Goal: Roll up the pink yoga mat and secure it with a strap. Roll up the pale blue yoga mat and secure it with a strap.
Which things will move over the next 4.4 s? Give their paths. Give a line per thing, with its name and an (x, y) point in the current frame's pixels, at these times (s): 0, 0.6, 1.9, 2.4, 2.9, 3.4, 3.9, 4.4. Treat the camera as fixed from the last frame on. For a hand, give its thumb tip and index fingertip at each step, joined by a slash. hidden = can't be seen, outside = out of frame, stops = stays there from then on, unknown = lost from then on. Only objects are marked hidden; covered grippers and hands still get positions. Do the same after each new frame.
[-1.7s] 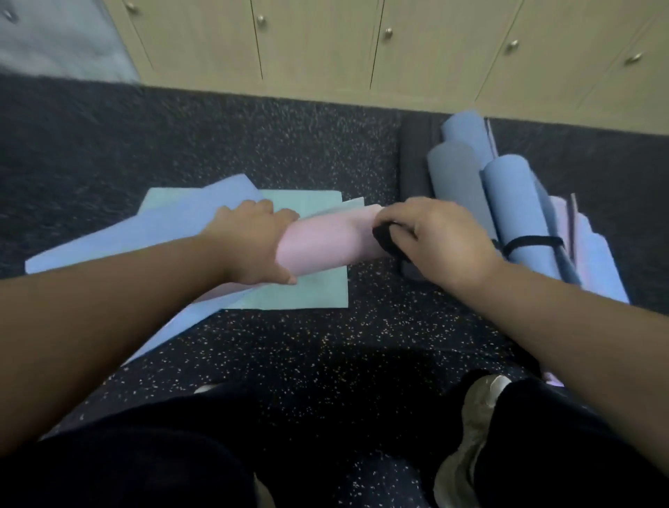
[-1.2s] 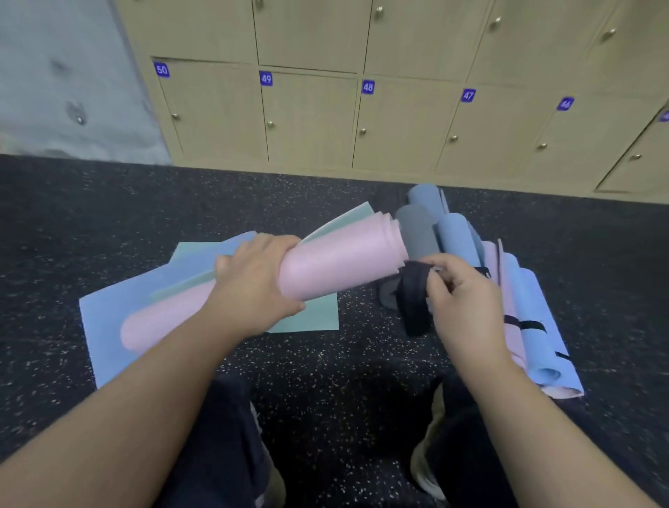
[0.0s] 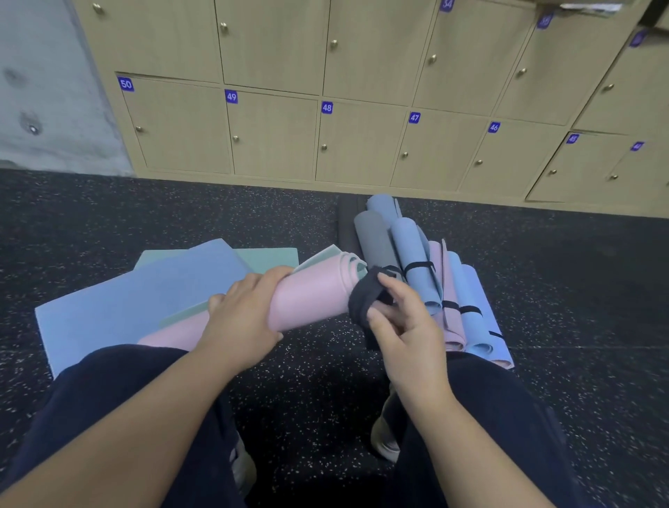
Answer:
pink yoga mat with green underside: (259, 309) (258, 317) (272, 326) (317, 287) (369, 258) (402, 241) stops
black elastic strap: (366, 299) (350, 315) (308, 306) (341, 271) (368, 243) (400, 234) (400, 243) (400, 245)
left hand: (282, 325)/(289, 264) (271, 323)/(316, 282) (327, 305)/(318, 312) (354, 320)/(383, 271) (373, 291)/(376, 243) (384, 309)/(390, 272) (370, 312)/(376, 280) (339, 304)/(343, 274)
right hand: (368, 311)/(375, 278) (340, 346)/(372, 272) (328, 358)/(333, 309) (367, 319)/(376, 277) (403, 289)/(421, 257) (409, 263)/(428, 253) (399, 278)/(423, 265) (357, 299)/(367, 268)

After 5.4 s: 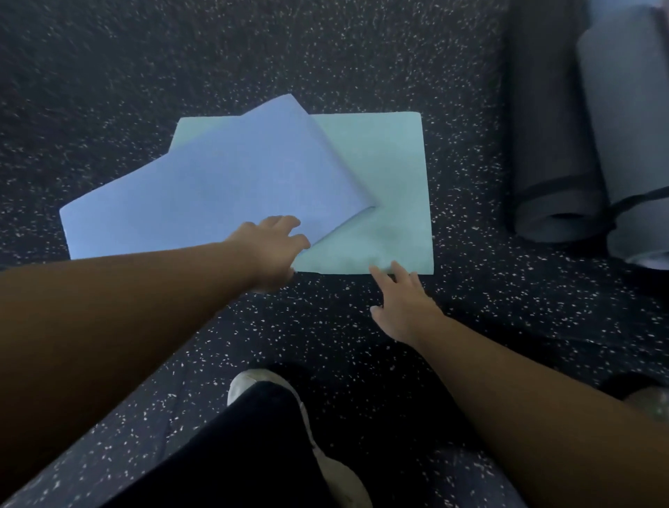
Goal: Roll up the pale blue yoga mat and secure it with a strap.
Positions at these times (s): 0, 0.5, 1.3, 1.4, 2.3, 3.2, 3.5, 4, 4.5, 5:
pale blue yoga mat: (214, 194) (214, 194) (214, 194) (214, 211) (252, 198) (395, 114) (439, 9) (411, 221) (440, 166) (462, 200)
left hand: (291, 263)/(308, 237) (270, 286)/(302, 254) (285, 296)/(286, 258) (291, 301)/(287, 257) (277, 251)/(322, 215) (68, 299)/(242, 80) unknown
right hand: (375, 303)/(372, 260) (391, 305)/(391, 268) (388, 309)/(389, 273) (388, 310)/(389, 273) (373, 258)/(352, 214) outside outside (568, 292)/(527, 207) (640, 292)/(586, 244) (614, 264)/(588, 242)

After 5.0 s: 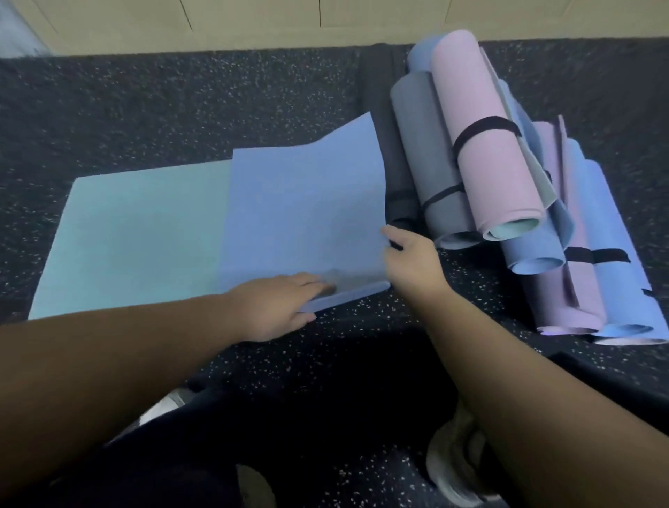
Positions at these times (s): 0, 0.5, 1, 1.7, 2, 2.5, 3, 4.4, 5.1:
pale blue yoga mat: (305, 220) (297, 237) (292, 238) (261, 247) (266, 248) (273, 248) (276, 259) (275, 248) (275, 246)
left hand: (319, 312)/(335, 280) (308, 324)/(306, 313) (291, 338)/(286, 338) (259, 324)/(252, 319) (248, 356)/(262, 335) (261, 345)/(266, 323) (257, 364)/(273, 352) (259, 330)/(268, 325) (261, 329)/(264, 321)
right hand: (390, 250)/(382, 238) (348, 277)/(357, 250) (398, 296)/(405, 294) (315, 347)/(312, 316) (306, 363)/(299, 328) (314, 354)/(307, 330) (312, 388)/(308, 370) (321, 351)/(312, 338) (319, 320)/(313, 316)

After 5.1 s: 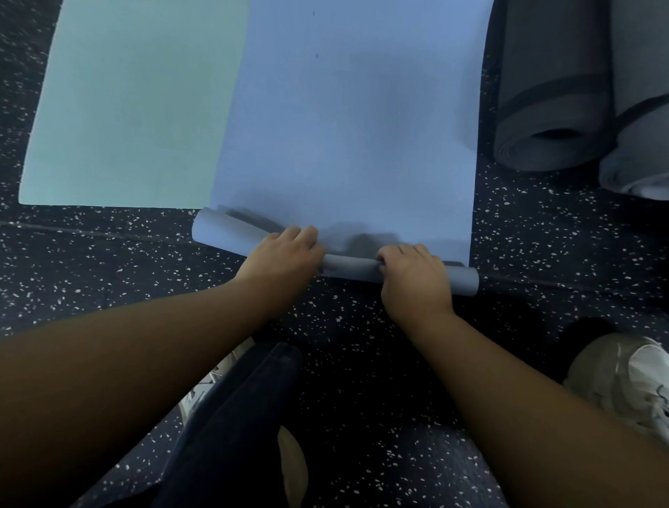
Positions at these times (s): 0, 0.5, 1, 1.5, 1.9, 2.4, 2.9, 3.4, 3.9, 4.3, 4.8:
pale blue yoga mat: (350, 145) (349, 141) (350, 138) (352, 132) (353, 129) (352, 129) (340, 175) (340, 174) (340, 172) (341, 170) (341, 163)
left hand: (310, 262)/(315, 251) (302, 237)/(317, 236) (316, 290)/(331, 247) (303, 259)/(334, 231) (301, 229)/(343, 200) (300, 217)/(333, 191) (295, 268)/(337, 245) (319, 277)/(318, 255) (288, 265)/(313, 244) (314, 244)/(338, 228) (286, 271)/(344, 228)
right hand: (390, 264)/(381, 257) (380, 318)/(384, 266) (363, 292)/(385, 228) (373, 274)/(384, 215) (411, 248)/(402, 229) (419, 241)/(405, 224) (414, 266)/(404, 257) (412, 266)/(412, 267) (386, 273)/(405, 257) (401, 266)/(406, 248) (404, 230)/(411, 220)

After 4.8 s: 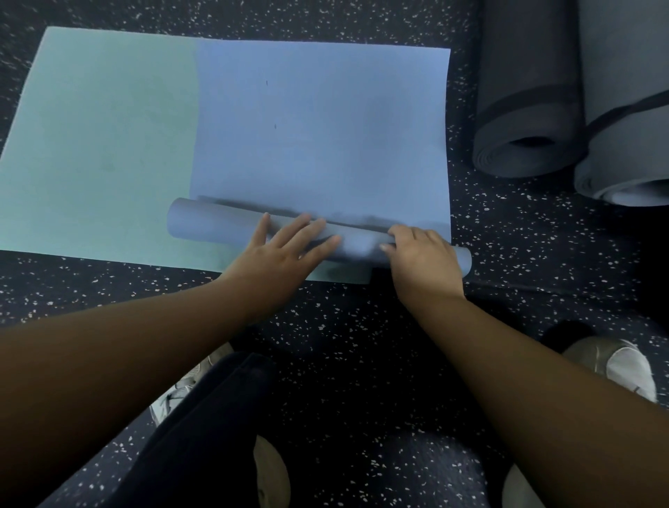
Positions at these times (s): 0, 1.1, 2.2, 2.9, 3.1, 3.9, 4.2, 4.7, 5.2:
pale blue yoga mat: (321, 171) (322, 158) (325, 148) (319, 190) (310, 233) (306, 215) (308, 207) (307, 203) (310, 196)
mint green yoga mat: (115, 145) (115, 145) (115, 145) (139, 154) (132, 183) (143, 171) stops
left hand: (267, 279)/(325, 236) (283, 246)/(323, 199) (284, 227)/(328, 179) (277, 231)/(324, 210) (289, 279)/(331, 258) (285, 305)/(324, 242) (320, 249)/(338, 199) (297, 271)/(324, 206) (312, 249)/(336, 182)
right hand: (385, 237)/(392, 226) (386, 267)/(406, 207) (403, 244)/(407, 204) (388, 273)/(398, 246) (380, 298)/(397, 278) (390, 238)/(394, 223) (389, 281)/(401, 237) (391, 284)/(404, 216) (399, 274)/(402, 211)

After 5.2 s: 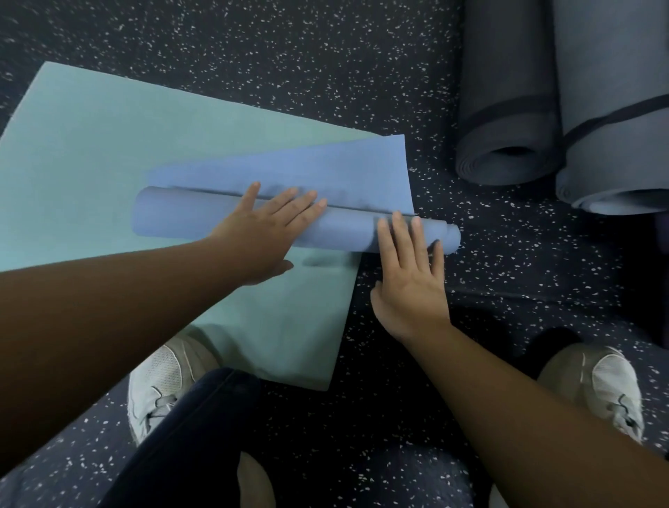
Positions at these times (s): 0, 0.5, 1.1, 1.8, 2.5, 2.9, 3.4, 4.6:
pale blue yoga mat: (293, 207) (294, 205) (291, 254) (289, 249) (291, 242) (290, 231) (284, 235) (268, 267)
mint green yoga mat: (110, 186) (110, 186) (141, 193) (158, 198) stops
left hand: (296, 260)/(319, 193) (291, 226)/(319, 183) (298, 280)/(318, 229) (266, 292)/(305, 230) (280, 280)/(302, 219) (282, 293)/(316, 223) (293, 253)/(326, 196) (286, 284)/(322, 229)
right hand: (384, 284)/(386, 221) (386, 287)/(380, 239) (375, 306)/(373, 269) (375, 302)/(373, 244) (366, 301)/(369, 235) (360, 266)/(369, 195) (412, 298)/(422, 265) (446, 413)/(454, 369)

